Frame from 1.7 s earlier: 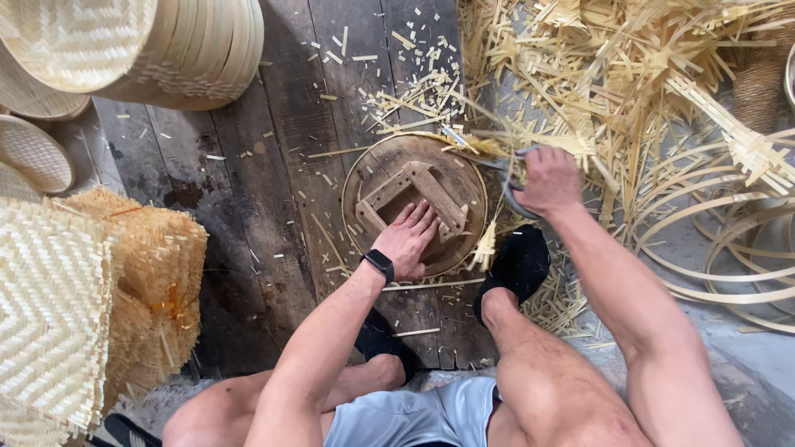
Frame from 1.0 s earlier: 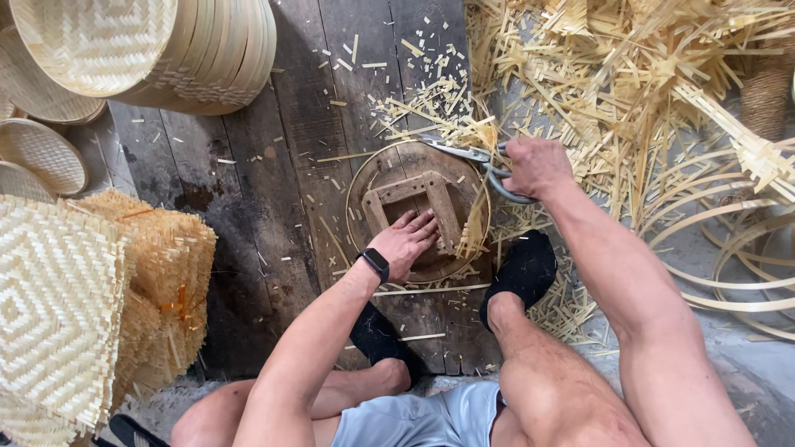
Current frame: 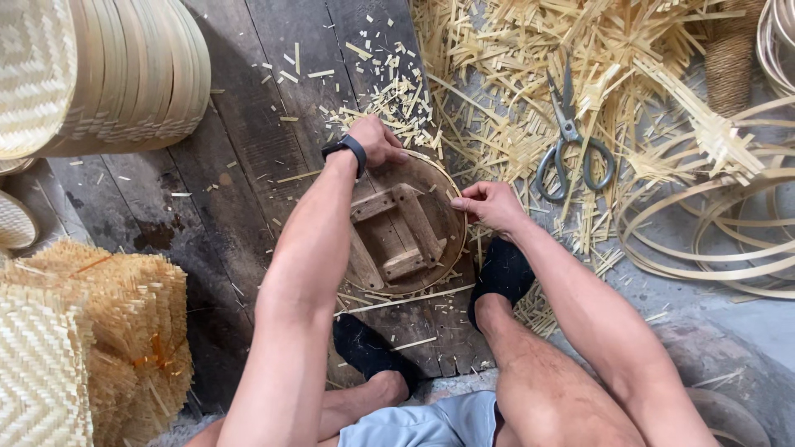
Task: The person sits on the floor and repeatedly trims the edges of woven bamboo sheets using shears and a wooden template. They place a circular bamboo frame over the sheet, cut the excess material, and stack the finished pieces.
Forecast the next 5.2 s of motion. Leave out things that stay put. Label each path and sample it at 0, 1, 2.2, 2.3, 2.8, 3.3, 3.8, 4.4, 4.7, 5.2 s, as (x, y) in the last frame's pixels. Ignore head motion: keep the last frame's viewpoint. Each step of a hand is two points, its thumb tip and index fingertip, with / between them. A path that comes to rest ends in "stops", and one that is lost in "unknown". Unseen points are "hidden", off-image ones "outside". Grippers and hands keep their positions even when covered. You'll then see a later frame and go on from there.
round wooden template: (397, 226) (398, 210) (368, 186) (374, 178) (479, 223) (367, 190) stops
round woven bamboo tray: (397, 226) (394, 212) (329, 203) (336, 196) (315, 183) (327, 202) (379, 198) (376, 160) (344, 130) outside
left hand: (404, 156)/(398, 145) (324, 197)/(320, 199) (341, 262)/(312, 257) (347, 274)/(311, 245) (243, 226)/(260, 191) (213, 211)/(242, 204) (259, 184)/(270, 175) (413, 253)/(422, 224) (316, 215)/(331, 207) (11, 115)/(14, 86)
right hand: (454, 202)/(460, 200) (466, 205)/(470, 198) (363, 223)/(363, 195) (377, 190)/(373, 177) (556, 212)/(509, 179) (467, 212)/(431, 227) (470, 234)/(465, 237) (463, 232)/(463, 233) (462, 230)/(463, 231) (458, 224)/(462, 229)

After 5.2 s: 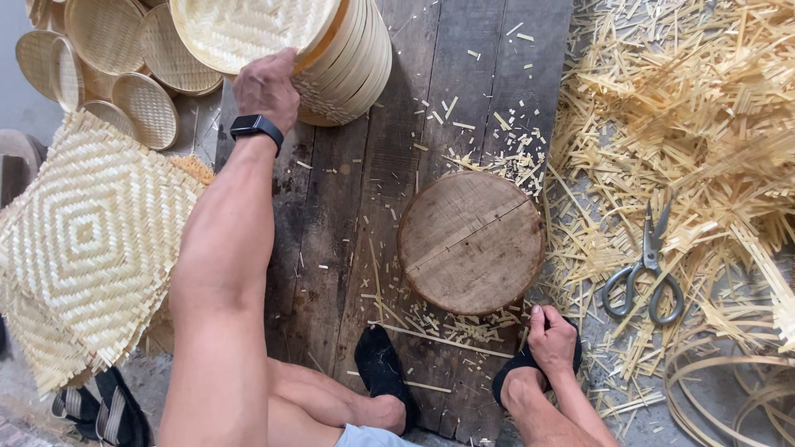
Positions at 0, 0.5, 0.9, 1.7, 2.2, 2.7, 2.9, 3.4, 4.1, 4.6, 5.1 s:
round woven bamboo tray: (255, 15) (261, 21) (267, 58) stops
square woven bamboo sheet: (84, 232) (84, 232) (84, 232) (82, 259) (17, 271) (482, 253) (476, 252) (483, 250) (476, 252) (490, 252) (494, 290)
left hand: (277, 67)/(293, 51) (284, 82)/(298, 53) (262, 179)/(205, 119) (164, 256)/(146, 253) (99, 263)/(81, 234) (478, 327)/(486, 305) (402, 242)/(374, 229) (412, 246)/(398, 249) (408, 245)/(398, 244) (403, 245)/(389, 241) (388, 237)/(349, 222)
right hand: (536, 306)/(535, 313) (534, 308)/(534, 314) (540, 310)/(536, 314) (540, 306)/(535, 312) (542, 302)/(535, 304) (534, 287)/(539, 276) (529, 283)/(541, 275) (471, 298)/(480, 258) (465, 299)/(475, 259) (655, 326)/(704, 322) (739, 371)/(763, 377)

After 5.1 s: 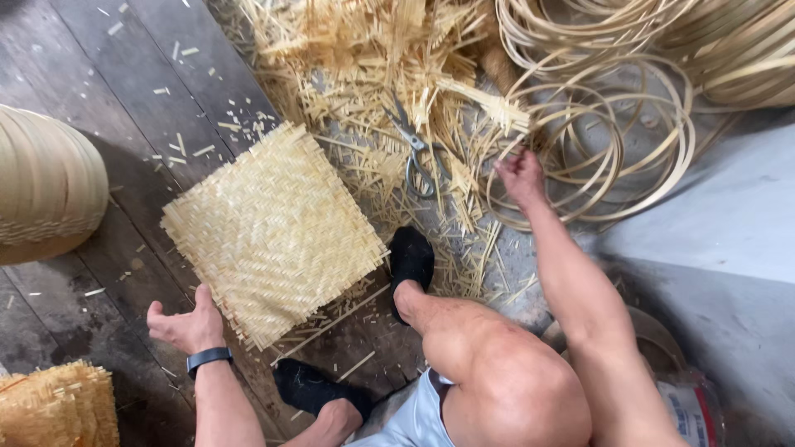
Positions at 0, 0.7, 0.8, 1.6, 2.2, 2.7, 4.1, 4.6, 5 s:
thin bamboo hoop: (553, 168) (370, 102) (283, 171) (256, 256) (295, 264) (253, 214) (296, 270) (374, 346) (397, 333)
left hand: (205, 288)/(155, 306) (131, 240)/(194, 202) (103, 246)/(152, 225) (97, 304)/(141, 314) (146, 263)/(186, 281) (122, 269)/(168, 272) (193, 278)/(210, 244) (196, 262)/(259, 300) (198, 261)/(271, 290)
right hand: (497, 167)/(512, 160) (452, 242)/(418, 243) (396, 280)/(387, 268) (318, 168)/(288, 145) (344, 153)/(320, 140) (355, 127)/(331, 115) (274, 257)/(275, 177) (262, 291)/(271, 294) (267, 287)/(272, 286)

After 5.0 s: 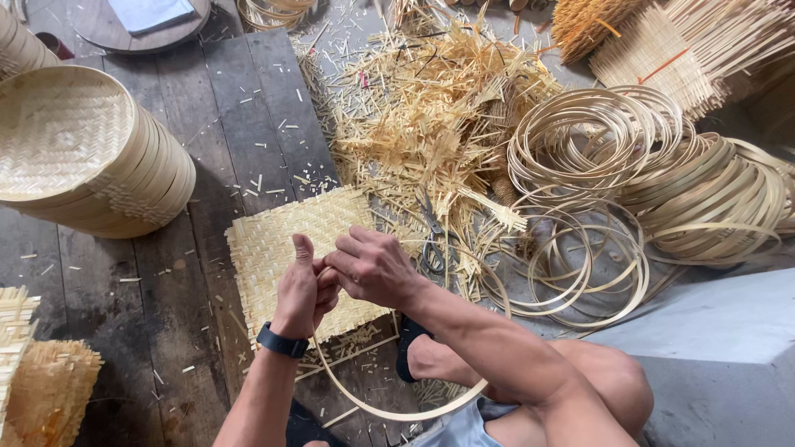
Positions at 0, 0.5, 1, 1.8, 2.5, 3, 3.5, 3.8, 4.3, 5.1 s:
square woven bamboo sheet: (308, 267) (308, 267) (308, 267) (308, 267) (308, 267) (308, 267) (308, 267) (308, 267) (321, 268) (325, 268)
thin bamboo hoop: (410, 329) (317, 229) (332, 268) (315, 276) (312, 274) (315, 272) (313, 273) (316, 275) (322, 291) (327, 284)
left hand: (293, 238)/(324, 279) (195, 252)/(228, 262) (222, 244)/(232, 268) (244, 299)/(234, 289) (250, 305)/(240, 296) (251, 302)/(244, 302) (252, 303)/(247, 303) (252, 304)/(245, 305) (277, 250)/(263, 238) (303, 221)/(301, 232)
right hand: (332, 266)/(338, 263) (423, 184)/(402, 182) (406, 212)/(392, 201) (378, 253)/(375, 236) (371, 262)/(369, 250) (370, 258)/(369, 246) (371, 261)/(372, 253) (377, 266)/(377, 259) (338, 340)/(331, 298) (325, 214)/(327, 221)

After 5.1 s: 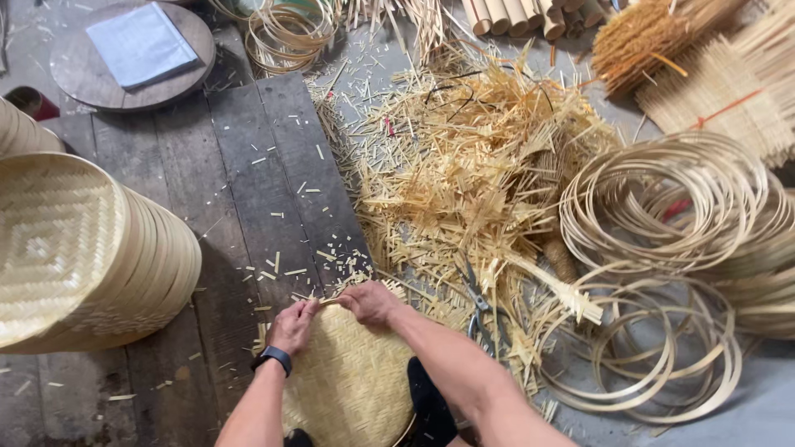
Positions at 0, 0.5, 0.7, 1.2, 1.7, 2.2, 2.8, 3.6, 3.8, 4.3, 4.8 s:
square woven bamboo sheet: (345, 372) (344, 375) (345, 375) (341, 374) (334, 364) (333, 377) (324, 359) (362, 376) (367, 371) (367, 377) (362, 375)
thin bamboo hoop: (345, 376) (344, 377) (344, 378) (340, 375) (334, 365) (333, 379) (325, 354) (365, 380) (369, 374) (368, 383) (363, 381)
left hand: (314, 302)/(312, 311) (312, 300)/(313, 310) (314, 298)/(313, 309) (278, 321)/(278, 344) (278, 370)/(248, 365) (255, 399)/(246, 404) (222, 398)/(244, 383) (350, 392)/(301, 381) (345, 391)/(300, 373) (396, 356)/(342, 351) (403, 358)/(343, 350)
right hand: (341, 299)/(343, 304) (371, 297)/(376, 311) (372, 290)/(375, 313) (369, 287)/(377, 315) (411, 307)/(418, 308) (430, 352)/(442, 350) (431, 317)/(413, 322) (384, 368)/(369, 326) (396, 374)/(385, 330) (463, 337)/(481, 316) (479, 334)/(490, 315)

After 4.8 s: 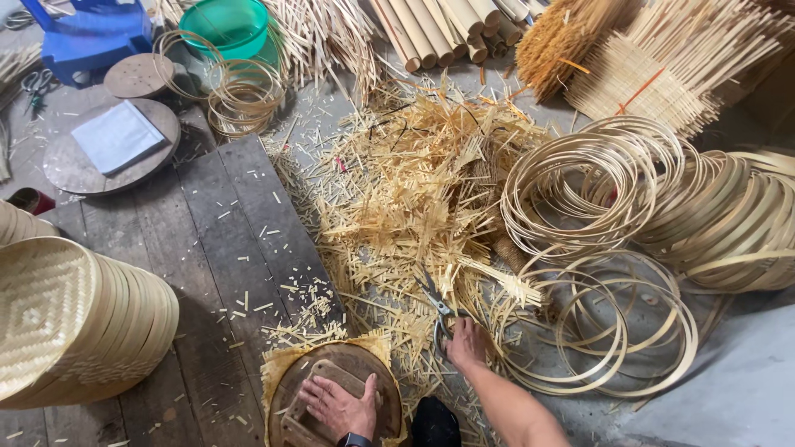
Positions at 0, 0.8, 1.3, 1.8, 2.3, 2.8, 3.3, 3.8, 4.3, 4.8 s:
metal shears: (443, 310) (444, 342) (428, 397) (402, 365) (392, 357) (382, 360) (373, 358) (370, 361) (374, 362) (381, 363)
round wooden template: (333, 402) (320, 403) (315, 407) (315, 409) (311, 410) (312, 416) (313, 412) (315, 416) (308, 420) (309, 421)
square woven bamboo sheet: (332, 399) (320, 403) (316, 406) (315, 409) (310, 408) (311, 413) (314, 413) (315, 416) (308, 421) (307, 422)
thin bamboo hoop: (333, 404) (320, 405) (315, 408) (315, 410) (311, 412) (312, 417) (314, 414) (315, 416) (308, 421) (309, 421)
left hand: (371, 376)/(311, 377) (366, 372)/(307, 362) (360, 371)/(303, 359) (361, 378)/(304, 363) (359, 395)/(309, 368) (361, 419)/(320, 375) (355, 434)/(337, 379) outside/(346, 389) (368, 396)/(316, 393) (372, 414)/(322, 391)
right hand: (447, 341)/(456, 321) (447, 357)/(449, 348) (429, 419)/(444, 402) (412, 386)/(424, 356) (407, 378)/(419, 349) (399, 377)/(413, 355) (390, 369)/(407, 356) (388, 373)/(404, 360) (395, 381)/(407, 358) (395, 382)/(412, 361)

